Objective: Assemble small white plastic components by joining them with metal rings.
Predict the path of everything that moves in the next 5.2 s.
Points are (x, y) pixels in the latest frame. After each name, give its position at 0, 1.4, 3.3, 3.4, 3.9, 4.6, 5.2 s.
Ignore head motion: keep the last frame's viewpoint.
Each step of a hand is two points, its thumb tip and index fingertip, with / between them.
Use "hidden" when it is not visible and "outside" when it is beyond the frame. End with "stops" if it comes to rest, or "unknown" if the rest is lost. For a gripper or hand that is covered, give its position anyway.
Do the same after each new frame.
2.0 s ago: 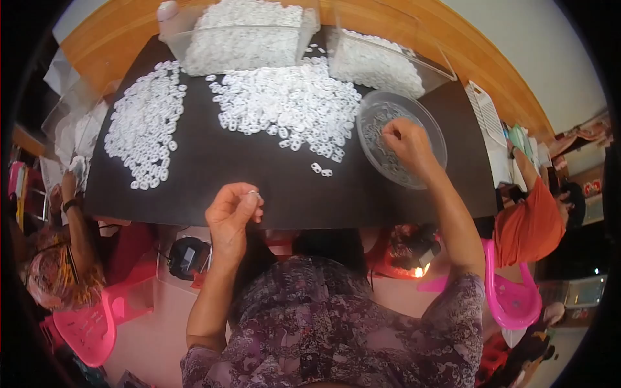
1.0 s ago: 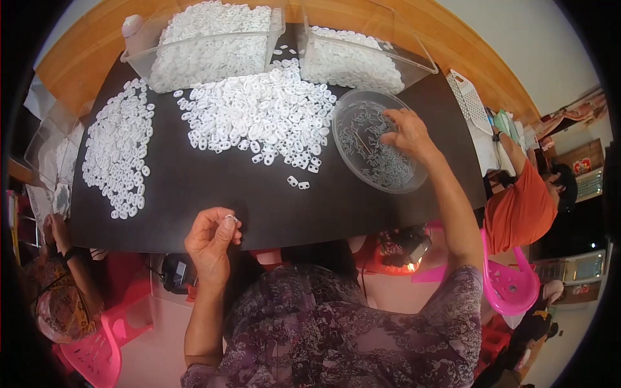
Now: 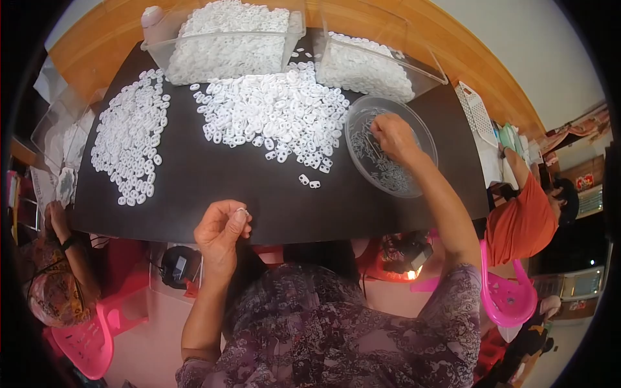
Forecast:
white oval plastic piece: (242, 210) (246, 201) (230, 210) (226, 206) (230, 209) (233, 208) (232, 204)
small metal pin: hidden (260, 160) (236, 206) (230, 204) hidden hidden (237, 203)
left hand: (241, 211)/(240, 208) (242, 201)/(245, 198) (232, 210)/(230, 205) (225, 207)/(228, 202) (230, 211)/(230, 207) (232, 208)/(233, 201) (231, 205)/(233, 199)
right hand: (379, 130)/(377, 128) (268, 152)/(263, 147) (240, 208)/(239, 196) (236, 204)/(235, 193) (241, 206)/(239, 205) (243, 203)/(242, 204) (245, 198)/(246, 199)

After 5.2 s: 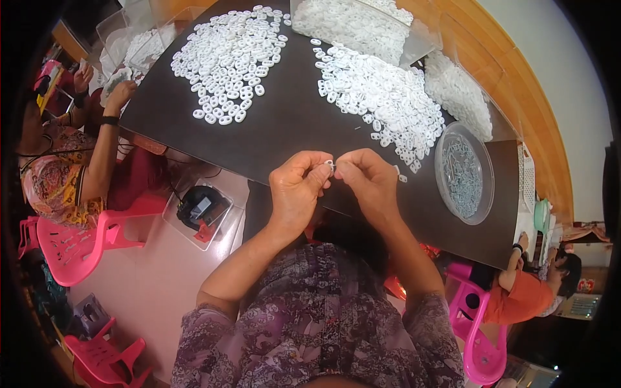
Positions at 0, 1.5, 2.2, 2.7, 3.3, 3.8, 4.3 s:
white two-hole plastic piece: hidden (376, 146) (342, 164) (346, 164) (345, 160) (336, 164) (333, 163)
small metal pin: (334, 166) (335, 159) (332, 153) (336, 162) (335, 164) hidden hidden
right hand: (344, 164)/(342, 165) (379, 151)/(383, 149) (345, 166)/(342, 158) (347, 167)/(343, 156) (353, 164)/(349, 152) (345, 165)/(342, 155) (344, 166)/(340, 158)

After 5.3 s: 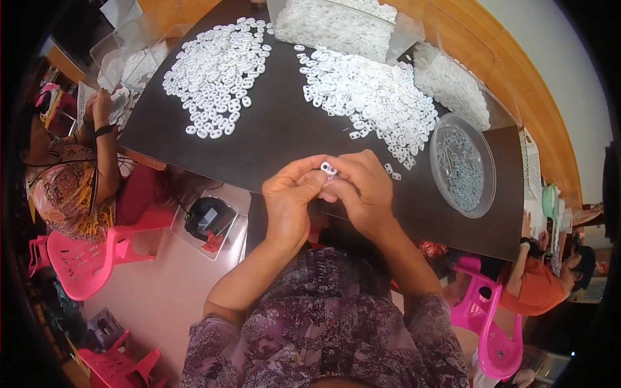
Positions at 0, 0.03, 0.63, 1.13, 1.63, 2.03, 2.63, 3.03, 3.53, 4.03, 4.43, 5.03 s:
white oval plastic piece: (327, 170) (329, 170) (370, 179) (383, 185) (383, 185) (378, 193) (360, 202) (351, 202) (371, 184) hidden hidden hidden
white two-hole plastic piece: (330, 170) (331, 170) (372, 178) (385, 185) (385, 185) (379, 192) (361, 202) (352, 202) (371, 184) hidden hidden hidden
left hand: (320, 170)/(325, 157) (322, 171)/(327, 158) (364, 178)/(367, 167) (376, 187)/(376, 174) (378, 184)/(377, 178) (371, 194)/(372, 184) (352, 203)/(353, 193) (344, 203)/(345, 197) (330, 189)/(335, 172) (322, 144)/(325, 135) (343, 131)/(344, 128) (351, 136)/(350, 135)
right hand: (333, 180)/(332, 160) (335, 179)/(335, 160) (365, 189)/(379, 167) (376, 196)/(392, 174) (376, 193)/(390, 176) (371, 200)/(386, 182) (355, 209)/(365, 191) (347, 207)/(356, 194) (381, 185)/(385, 176) (495, 84)/(497, 77) (431, 140)/(432, 135) (400, 153)/(401, 147)

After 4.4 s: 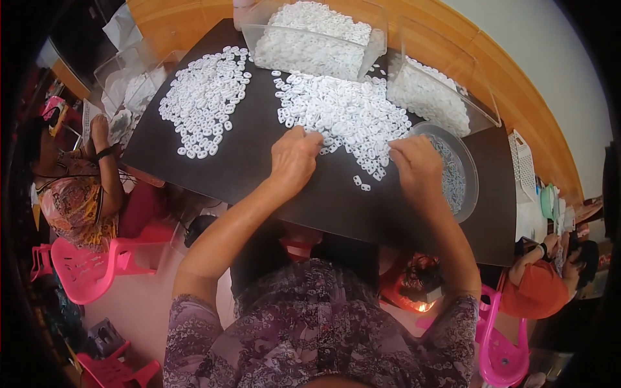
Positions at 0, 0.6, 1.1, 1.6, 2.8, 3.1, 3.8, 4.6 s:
small metal pin: (315, 146) (315, 146) (315, 146) hidden hidden (302, 189) (304, 188) (304, 183)
white oval plastic piece: hidden hidden hidden (290, 172) (301, 190) (298, 188) (302, 187) (299, 183)
left hand: (316, 148)/(316, 145) (324, 153)/(323, 151) (320, 174)/(318, 170) (291, 170)/(287, 174) (302, 190)/(302, 191) (299, 190)/(301, 190) (298, 186)/(303, 185) (295, 180)/(299, 181)
right hand: (396, 149)/(395, 144) (365, 164)/(365, 158) (348, 155)/(346, 149) (321, 144)/(323, 144) (311, 195)/(311, 186) (307, 194)/(308, 184) (314, 188)/(311, 186) (354, 151)/(352, 145)

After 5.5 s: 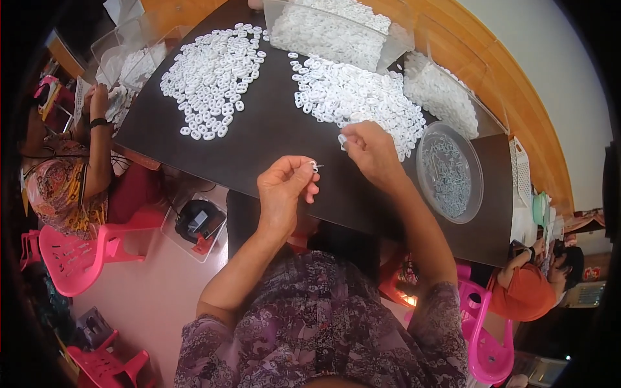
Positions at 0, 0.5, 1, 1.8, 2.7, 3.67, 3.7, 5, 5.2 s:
small metal pin: (320, 166) (312, 161) (309, 164) (310, 168) (309, 174) hidden hidden hidden hidden
white oval plastic piece: (314, 166) (307, 160) (303, 165) (304, 170) (303, 174) (313, 180) (314, 180) (311, 190) (310, 191)
white two-hole plastic piece: (343, 141) (319, 168) (315, 174) (322, 170) (315, 171) (314, 176) (314, 175) (312, 188) (312, 190)
left hand: (309, 163)/(313, 165) (303, 158)/(307, 158) (297, 164)/(303, 163) (296, 169)/(302, 166) (302, 175)/(303, 171) (309, 178)/(313, 166) (310, 178)/(315, 166) (302, 187)/(307, 177) (301, 189)/(306, 177)
right hand: (347, 142)/(346, 133) (328, 169)/(323, 162) (323, 172)/(319, 169) (328, 170)/(327, 159) (321, 168)/(319, 159) (324, 172)/(318, 168) (325, 171)/(318, 167) (316, 199)/(316, 180) (314, 200)/(314, 181)

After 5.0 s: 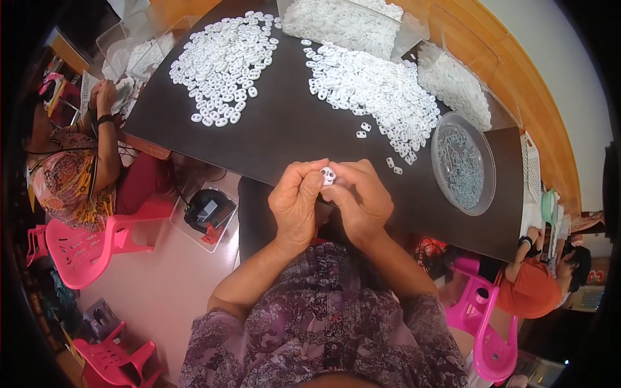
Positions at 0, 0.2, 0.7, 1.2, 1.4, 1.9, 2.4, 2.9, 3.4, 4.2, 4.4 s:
white oval plastic piece: (327, 177) (326, 178) (323, 179) (319, 176) (319, 174) (346, 159) hidden hidden hidden hidden hidden
white two-hole plastic piece: (329, 175) (328, 177) (325, 179) (320, 176) (321, 174) (346, 159) hidden hidden hidden hidden hidden
white two-hole plastic piece: (361, 134) (361, 134) (361, 134) (361, 134) (361, 134) (361, 134) (361, 134) (364, 145) (357, 158) (334, 158) (334, 158)
left hand: (319, 173)/(324, 164) (318, 176)/(323, 164) (315, 179)/(319, 169) (310, 175)/(314, 168) (310, 172)/(314, 167) (323, 163)/(330, 151) (350, 132)/(350, 128) (358, 144)/(354, 141) (358, 161)/(357, 157) (337, 158)/(339, 155) (336, 160)/(338, 158)
right hand: (332, 187)/(333, 167) (330, 188)/(331, 168) (329, 187)/(331, 168) (320, 182)/(325, 167) (318, 180)/(326, 166) (356, 161)/(359, 154) (484, 89)/(486, 81) (403, 154)/(402, 146) (362, 166)/(359, 166) (344, 115)/(345, 110) (365, 123)/(365, 118)

